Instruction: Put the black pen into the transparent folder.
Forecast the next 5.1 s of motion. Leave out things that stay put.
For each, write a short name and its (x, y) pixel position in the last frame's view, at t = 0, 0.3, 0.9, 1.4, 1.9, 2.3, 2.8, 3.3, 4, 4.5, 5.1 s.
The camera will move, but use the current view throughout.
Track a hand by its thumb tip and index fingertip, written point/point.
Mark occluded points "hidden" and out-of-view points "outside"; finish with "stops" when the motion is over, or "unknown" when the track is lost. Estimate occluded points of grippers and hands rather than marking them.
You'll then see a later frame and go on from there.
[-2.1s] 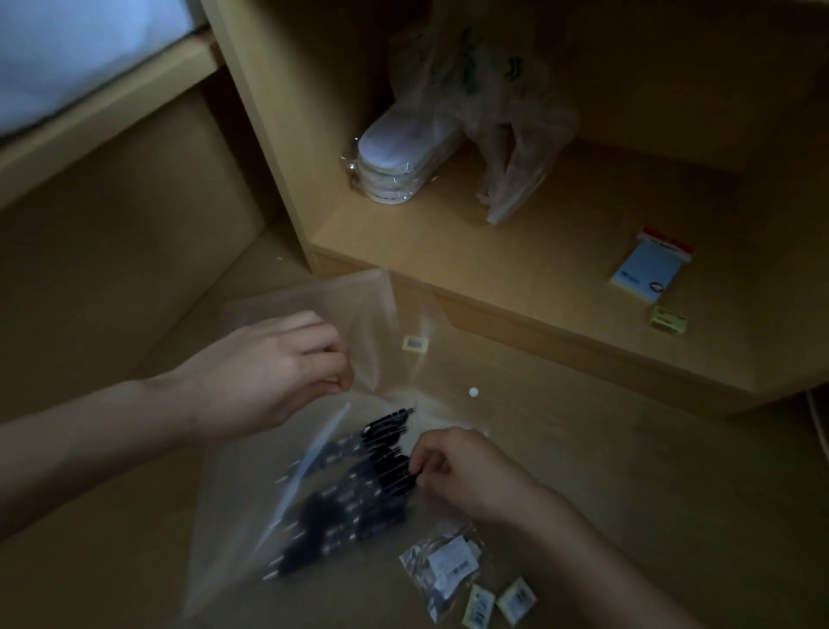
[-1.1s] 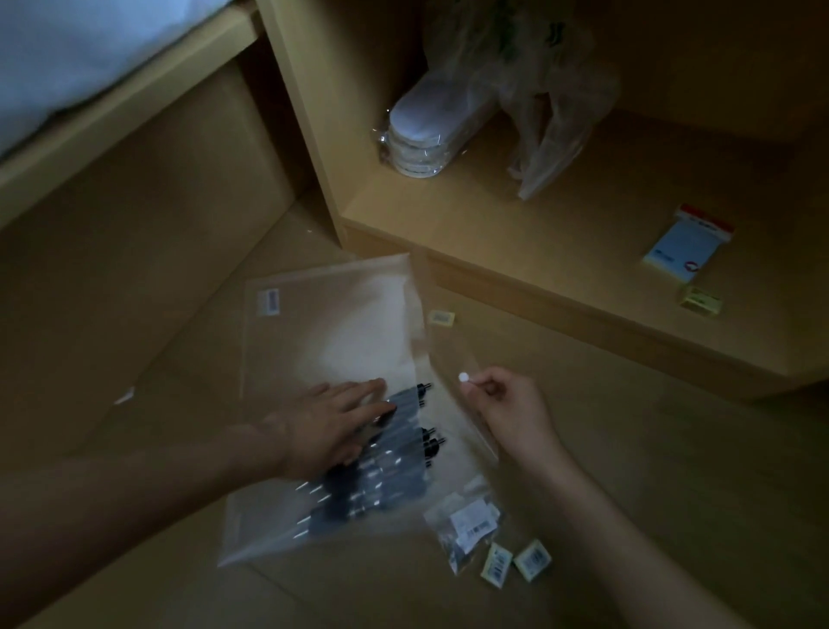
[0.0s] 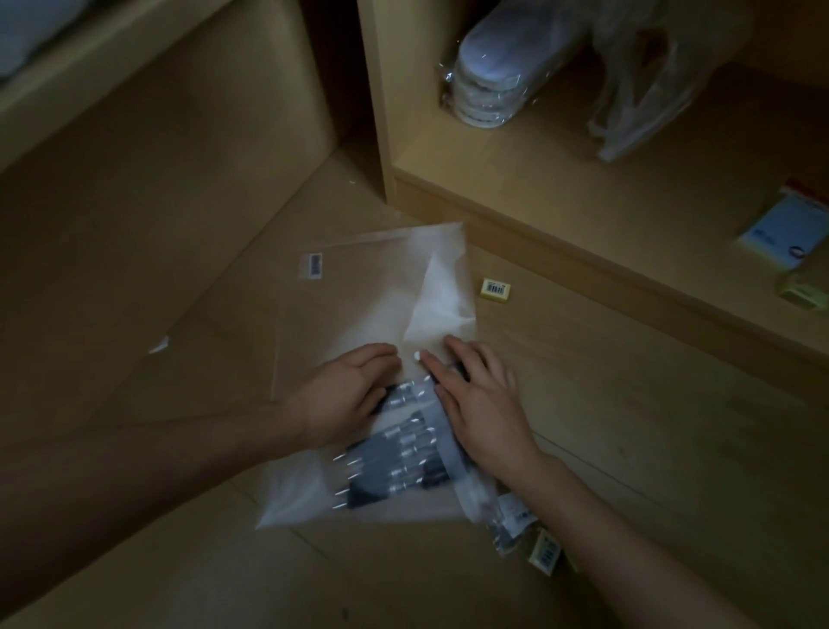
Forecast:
transparent snap folder with black pens: (376, 379) (373, 377) (373, 376) (372, 377) (367, 384) (364, 336) (353, 295) (471, 149) (429, 103) (465, 122) (467, 91)
left hand: (385, 385)/(398, 359) (385, 387)/(401, 346) (376, 397)/(382, 384) (293, 371)/(310, 332) (283, 396)/(271, 356) (256, 359)/(254, 347) (239, 348)/(227, 350) (313, 256)/(303, 254) (287, 213)/(281, 205) (300, 205)/(296, 198) (291, 179)/(297, 161)
right hand: (441, 382)/(426, 353) (437, 380)/(426, 351) (439, 391)/(426, 355) (453, 367)/(464, 329) (466, 352)/(458, 357) (483, 321)/(469, 325) (498, 308)/(470, 326) (690, 200)/(642, 214) (621, 172)/(606, 163) (634, 184)/(617, 180) (621, 236)/(608, 237)

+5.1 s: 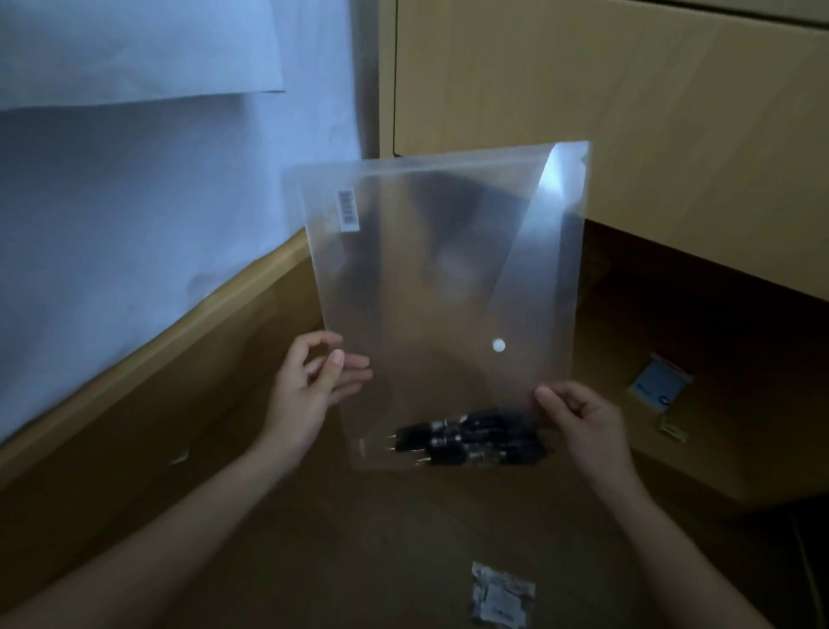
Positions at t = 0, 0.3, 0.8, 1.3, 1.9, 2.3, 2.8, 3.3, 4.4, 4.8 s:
transparent snap folder with black pens: (446, 315) (428, 291) (449, 271) (416, 305) (524, 299) outside hidden hidden hidden hidden
left hand: (338, 351)/(344, 342) (351, 396)/(371, 401) (324, 384)/(360, 377) (337, 394)/(372, 389) (377, 386)/(412, 383) (364, 247)/(405, 253) unknown
right hand: (536, 395)/(528, 396) (551, 375)/(538, 374) (569, 389)/(558, 387) (558, 374)/(543, 378) (582, 413)/(573, 404) (624, 310)/(613, 296) unknown

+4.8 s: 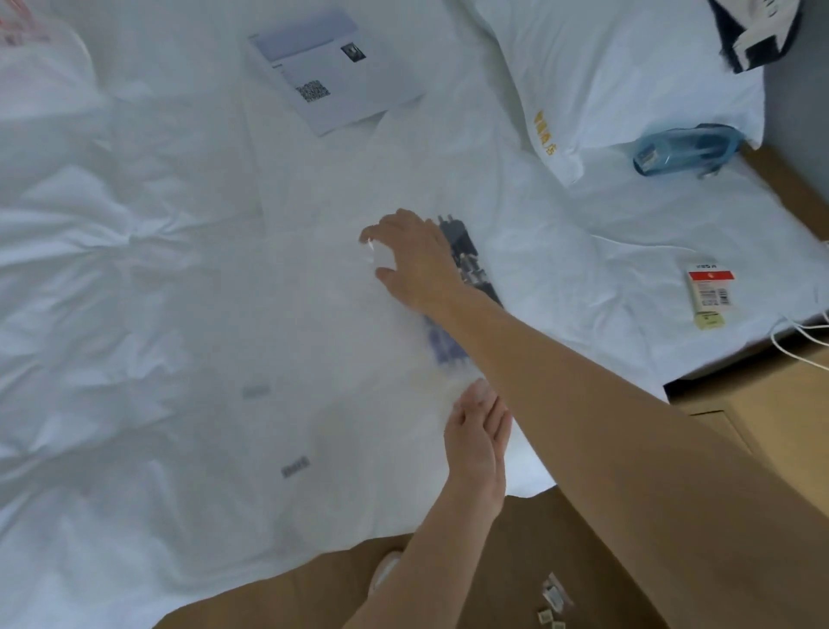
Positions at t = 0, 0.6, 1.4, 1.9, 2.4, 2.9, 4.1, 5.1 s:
transparent snap folder with black pens: (369, 363) (423, 313) hidden hidden hidden hidden (341, 312) (615, 511)
left hand: (487, 406)/(489, 399) (522, 391)/(543, 397) outside outside outside outside (252, 342)/(230, 324) (421, 364)/(442, 359)
right hand: (379, 264)/(361, 232) (470, 326)/(467, 278) outside outside outside outside (462, 312)/(485, 285) (642, 470)/(664, 461)

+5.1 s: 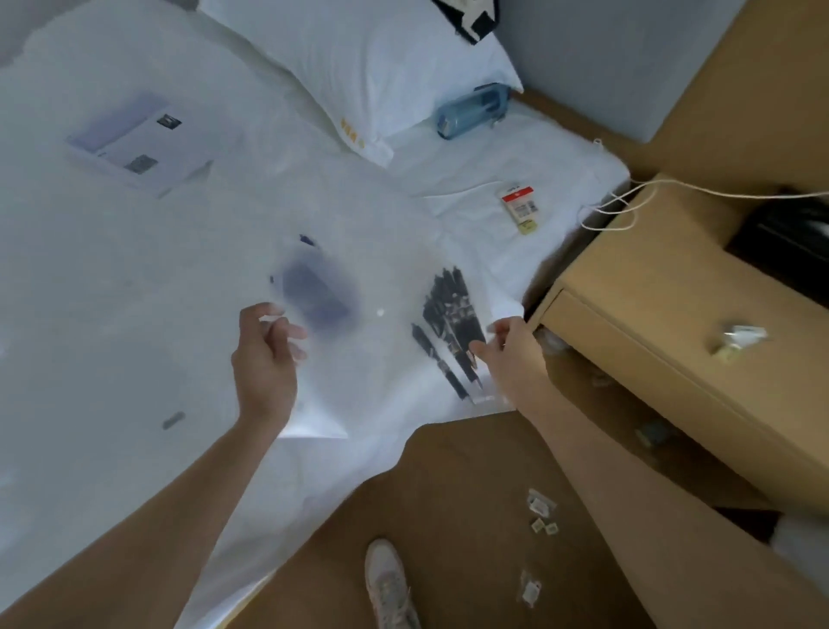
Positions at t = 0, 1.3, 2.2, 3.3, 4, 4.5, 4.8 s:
transparent snap folder with black pens: (382, 344) outside outside outside stops
left hand: (276, 330)/(285, 318) outside outside outside outside outside outside
right hand: (474, 340)/(489, 329) outside outside outside outside outside outside

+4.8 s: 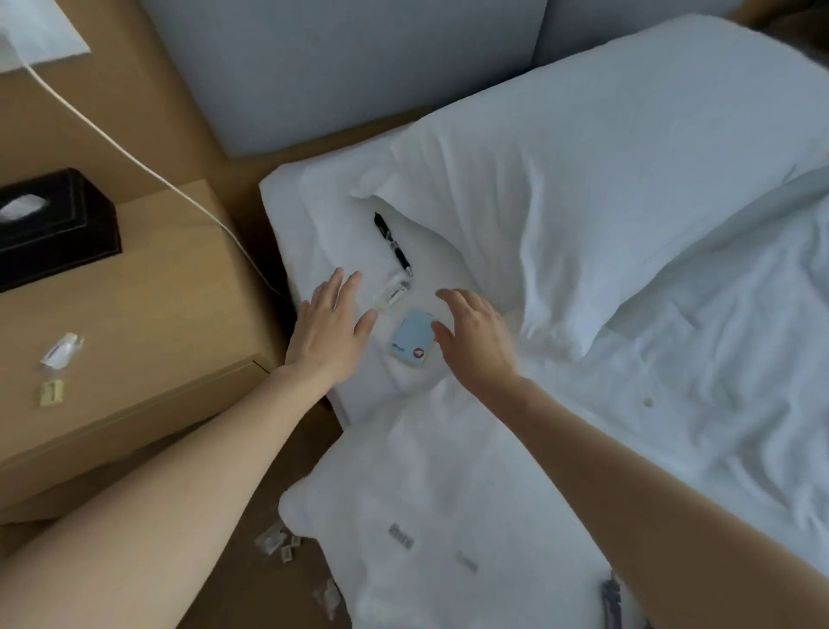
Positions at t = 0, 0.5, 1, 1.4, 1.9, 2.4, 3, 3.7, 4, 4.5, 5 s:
transparent snap folder with black pens: (518, 545) (518, 545) (518, 545) (518, 545) (518, 545) (518, 545) (518, 545) (518, 545) (516, 561) (529, 528) (583, 424)
black retractable pen: (392, 244) (392, 244) (383, 242) (395, 260) (568, 349) (636, 490) (683, 485) (748, 487) (749, 480) (703, 466) (675, 541)
left hand: (370, 306)/(354, 266) (335, 273)/(323, 241) (327, 284)/(313, 253) (357, 289)/(341, 250) (494, 347)/(479, 294) (600, 485)/(598, 466) (644, 506)/(644, 497) (602, 498)/(610, 447) (613, 490)/(615, 464) (589, 464)/(641, 482) (619, 461)/(673, 475)
right hand: (435, 318)/(439, 287) (395, 264)/(403, 246) (404, 255)/(390, 238) (427, 275)/(408, 251) (610, 372)/(583, 346) (683, 511)/(656, 486) (721, 507)/(724, 492) (742, 506)/(742, 490) (750, 509)/(748, 488) (734, 487)/(714, 462) (689, 562)/(677, 545)

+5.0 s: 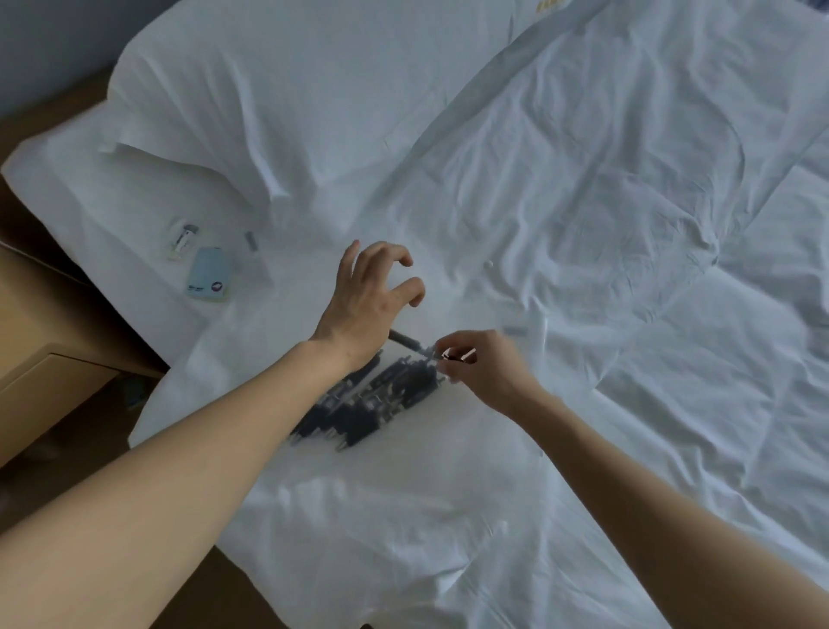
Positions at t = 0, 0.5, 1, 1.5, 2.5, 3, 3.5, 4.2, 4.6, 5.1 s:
transparent snap folder with black pens: (356, 292) (345, 297) (336, 299) (338, 303) (331, 333) (323, 332) (322, 334) (325, 336) stops
black retractable pen: (427, 350) (405, 353) (402, 360) hidden hidden hidden hidden hidden hidden hidden
left hand: (375, 306)/(406, 299) (371, 309)/(393, 294) (371, 305)/(389, 294) (374, 305)/(392, 297) (366, 353)/(374, 313) (345, 352)/(346, 314) (343, 351)/(346, 311) (346, 352)/(351, 318) (266, 334)/(275, 312) (232, 367)/(233, 366)
right hand: (436, 360)/(430, 353) (409, 358)/(400, 351) (443, 347)/(432, 338) (415, 337)/(398, 341) (412, 302)/(410, 284) (379, 319)/(371, 283) (385, 334)/(366, 306) (387, 343)/(360, 308) (409, 319)/(423, 289) (413, 327)/(409, 323)

